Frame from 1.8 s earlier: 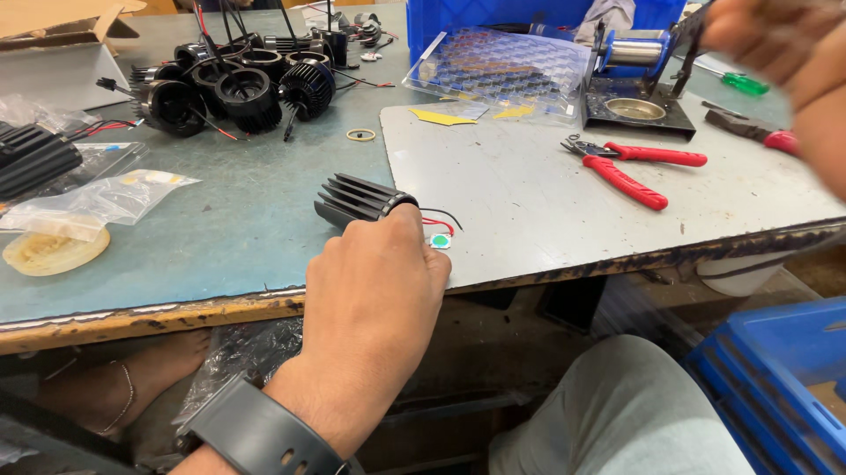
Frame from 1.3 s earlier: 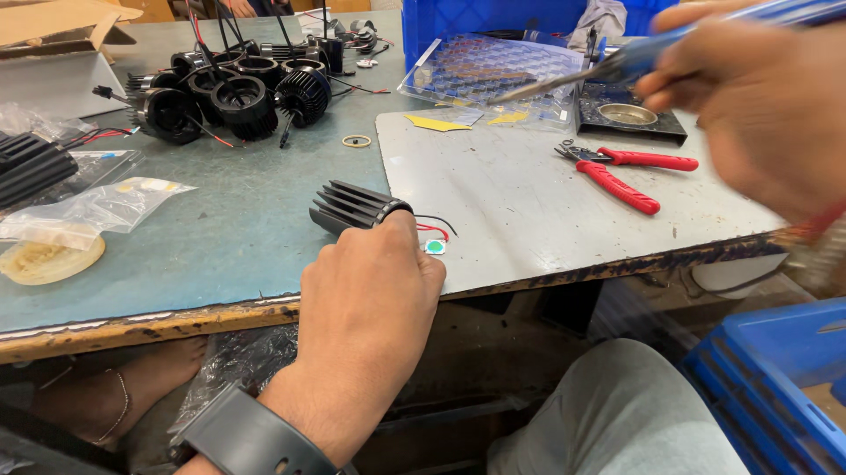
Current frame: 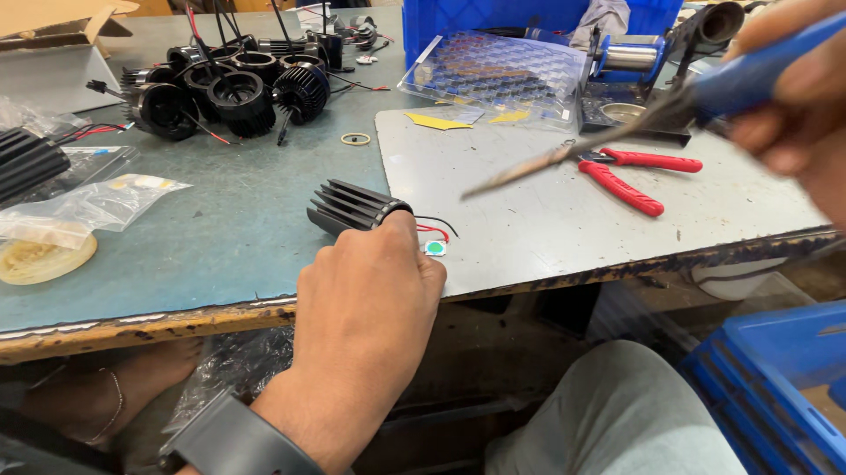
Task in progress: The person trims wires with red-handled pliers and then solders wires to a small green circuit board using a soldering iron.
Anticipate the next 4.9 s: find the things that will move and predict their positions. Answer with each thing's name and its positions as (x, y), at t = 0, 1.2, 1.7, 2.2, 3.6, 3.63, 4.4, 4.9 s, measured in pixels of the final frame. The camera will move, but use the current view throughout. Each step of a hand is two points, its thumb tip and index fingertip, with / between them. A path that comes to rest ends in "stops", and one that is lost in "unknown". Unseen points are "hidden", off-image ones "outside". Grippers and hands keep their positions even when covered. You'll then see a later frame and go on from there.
blue soldering iron: (707, 96) (612, 159) (611, 158) (606, 166) (451, 126) (450, 123) (431, 132) (427, 132)
left hand: (418, 255)/(401, 257) (424, 253)/(405, 258) (425, 254)/(404, 259) (422, 254)/(404, 258) (415, 249)/(402, 253) (415, 250)/(402, 254) (420, 238)/(411, 238) (425, 263)/(401, 255)
right hand: (742, 104)/(720, 92) (672, 148)/(637, 127) (675, 153)/(630, 127) (673, 160)/(626, 135) (451, 223)/(435, 123) (450, 223)/(433, 122) (446, 236)/(414, 133) (442, 234)/(408, 134)

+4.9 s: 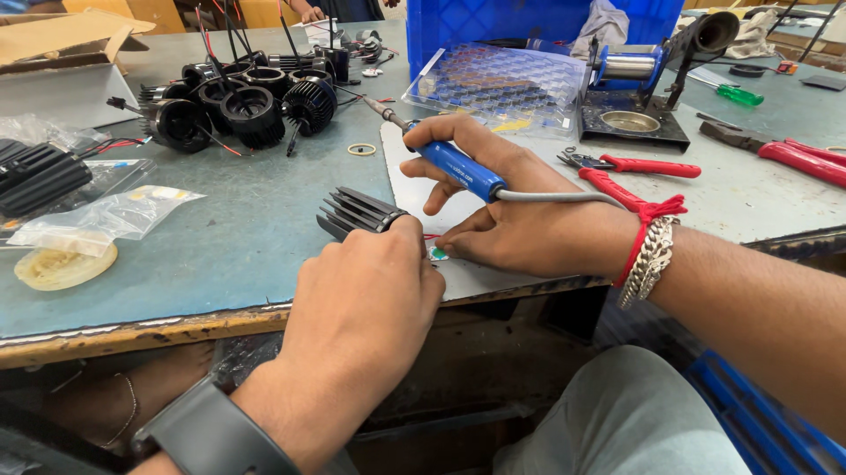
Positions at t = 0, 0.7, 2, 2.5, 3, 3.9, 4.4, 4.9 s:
blue soldering iron: (427, 144) (428, 145) (431, 146) (432, 147) (438, 145) (589, 116) (551, 119) (699, 90)
left hand: (427, 271)/(403, 263) (432, 262)/(405, 265) (436, 271)/(414, 266) (442, 274)/(418, 265) (441, 276)/(417, 269) (433, 275)/(414, 275) stops
right hand: (443, 242)/(409, 146) (445, 244)/(408, 146) (444, 246)/(412, 146) (447, 246)/(414, 147) (450, 243)/(422, 142) (606, 113)/(592, 97) (561, 117)/(550, 104) (749, 102)/(722, 93)

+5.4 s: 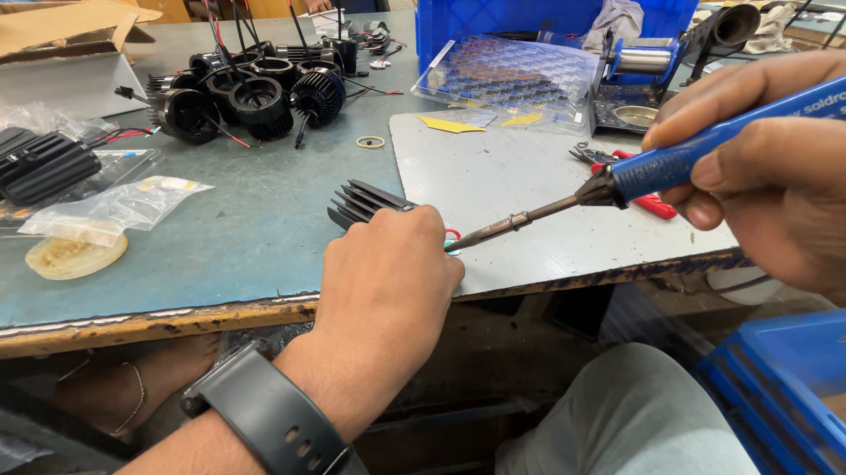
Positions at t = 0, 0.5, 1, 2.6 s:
left hand: (446, 267)/(419, 270) (446, 267)/(422, 269) (446, 268)/(419, 271) (425, 256)/(405, 268)
right hand: (727, 167)/(681, 148) (737, 170)/(689, 150) (719, 185)/(671, 158) unknown

